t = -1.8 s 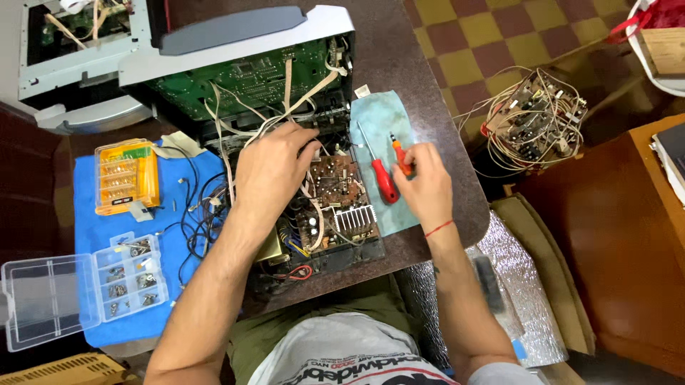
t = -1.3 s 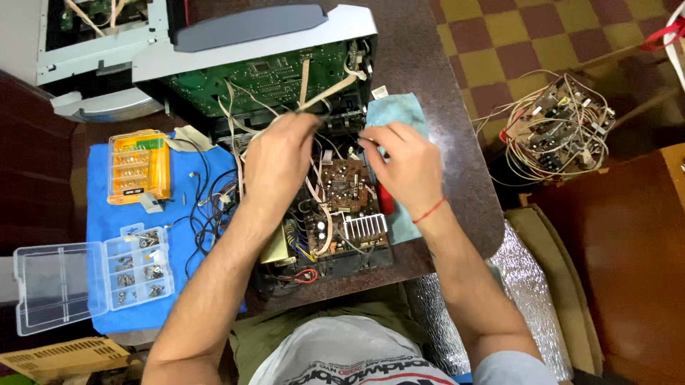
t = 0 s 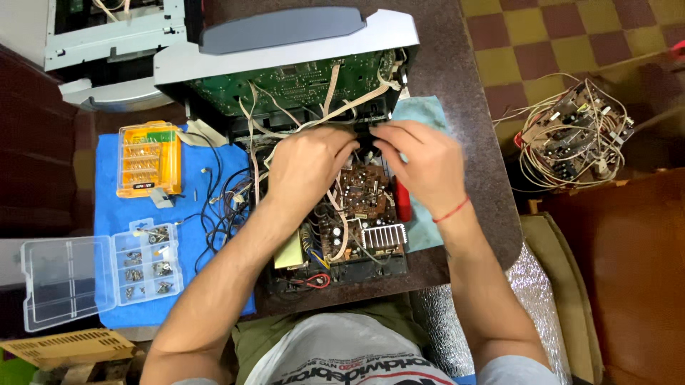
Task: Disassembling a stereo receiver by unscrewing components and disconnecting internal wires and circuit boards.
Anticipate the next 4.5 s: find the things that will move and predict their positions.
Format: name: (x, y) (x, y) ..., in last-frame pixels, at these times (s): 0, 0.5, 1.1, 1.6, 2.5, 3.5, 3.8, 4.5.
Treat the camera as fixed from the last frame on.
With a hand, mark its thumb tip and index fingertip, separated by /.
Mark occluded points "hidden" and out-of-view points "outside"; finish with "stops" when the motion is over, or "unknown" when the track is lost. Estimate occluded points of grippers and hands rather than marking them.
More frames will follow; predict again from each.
small brown circuit board: (364, 188) (362, 190) (378, 182) (385, 168) (377, 151) (368, 163) (372, 150) (363, 152)
left hand: (353, 146)/(349, 146) (340, 201)/(332, 200) (342, 187)/(335, 189) (349, 180)/(356, 152) (346, 174)/(347, 155) (323, 154)/(336, 145) (313, 144)/(321, 119) (319, 167)/(335, 125)
right hand: (380, 136)/(374, 134) (383, 190)/(384, 181) (399, 166)/(395, 164) (399, 138)/(395, 140) (378, 183)/(389, 140) (378, 193)/(384, 169) (383, 177)/(388, 155) (374, 174)/(378, 154)

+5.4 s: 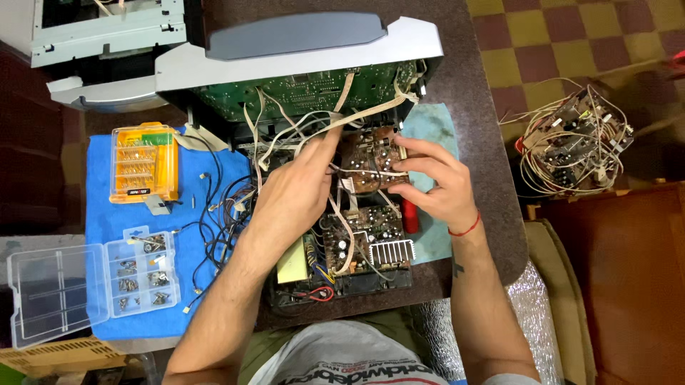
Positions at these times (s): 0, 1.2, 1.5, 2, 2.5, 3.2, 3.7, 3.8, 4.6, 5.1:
left hand: (321, 175)/(339, 126) (355, 193)/(337, 100) (353, 191)/(338, 104) (351, 196)/(339, 108) (351, 195)/(339, 107) (337, 195)/(344, 111) (350, 190)/(345, 109) (350, 191)/(344, 110) (351, 192)/(346, 109) (350, 192)/(347, 117)
right hand: (387, 183)/(392, 166) (380, 180)/(385, 161) (384, 187)/(391, 164) (383, 187)/(391, 165) (384, 189)/(391, 167) (379, 202)/(389, 173) (382, 186)/(390, 162) stops

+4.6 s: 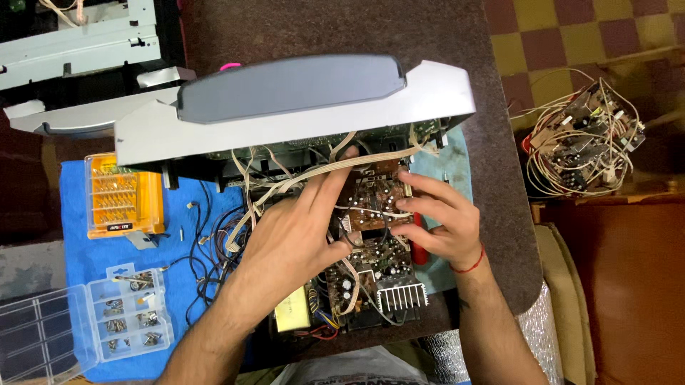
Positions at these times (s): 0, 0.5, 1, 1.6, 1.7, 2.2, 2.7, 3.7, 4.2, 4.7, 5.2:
left hand: (354, 240)/(348, 151) (353, 237)/(350, 159) (349, 248)/(348, 170) (362, 247)/(351, 156) (367, 248)/(346, 151) (364, 242)/(337, 141) (360, 238)/(337, 143) (360, 238)/(339, 143) (359, 238)/(340, 145) (357, 249)/(330, 136) (354, 240)/(332, 141)

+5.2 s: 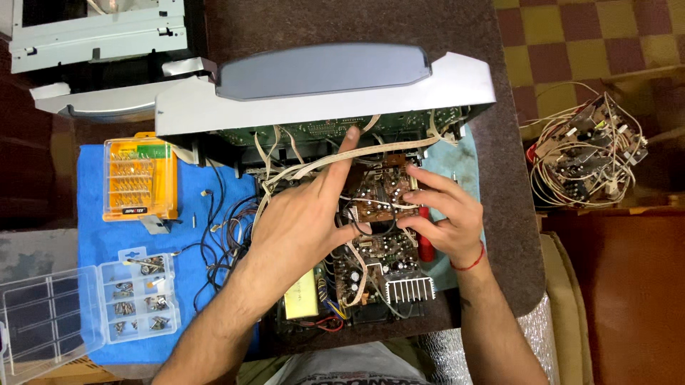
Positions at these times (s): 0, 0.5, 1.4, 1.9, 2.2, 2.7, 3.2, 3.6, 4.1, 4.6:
left hand: (367, 231)/(352, 133) (366, 238)/(360, 135) (358, 229)/(374, 146) (359, 236)/(362, 134) (370, 237)/(354, 126) (359, 234)/(354, 132) (352, 234)/(350, 134) (364, 234)/(354, 135) (360, 229)/(359, 135) (368, 245)/(360, 137)
right hand: (396, 223)/(408, 198) (398, 227)/(409, 200) (400, 229)/(409, 200) (394, 222)/(406, 198) (394, 221)/(405, 199) (402, 225)/(408, 197) (399, 228)/(408, 198) (399, 229)/(408, 198) (397, 231)/(405, 201) (406, 236)/(414, 204)

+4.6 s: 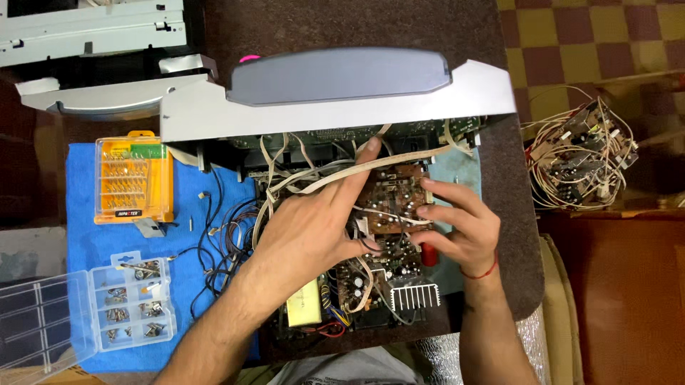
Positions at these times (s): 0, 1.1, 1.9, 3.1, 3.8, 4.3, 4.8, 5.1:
left hand: (375, 253)/(371, 143) (373, 237)/(371, 167) (378, 238)/(380, 172) (382, 234)/(381, 174) (382, 245)/(380, 184) (387, 232)/(383, 184) (381, 235)/(380, 185) (378, 237)/(379, 184)
right hand: (411, 243)/(421, 211) (418, 232)/(426, 204) (416, 232)/(427, 204) (414, 229)/(426, 203) (421, 232)/(427, 202) (421, 230)/(427, 202) (411, 233)/(424, 205) (414, 233)/(425, 203)

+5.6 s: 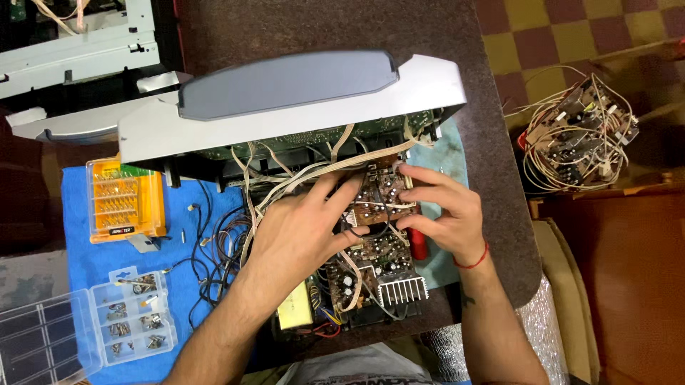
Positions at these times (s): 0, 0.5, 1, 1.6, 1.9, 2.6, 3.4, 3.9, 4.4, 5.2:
right hand: (397, 226)/(403, 197) (394, 238)/(403, 209) (398, 235)/(408, 205) (397, 232)/(406, 203) (400, 221)/(409, 196) (401, 220)/(410, 195) (399, 221)/(407, 194) (396, 219)/(409, 183) (385, 220)/(401, 188) (386, 223)/(402, 185)

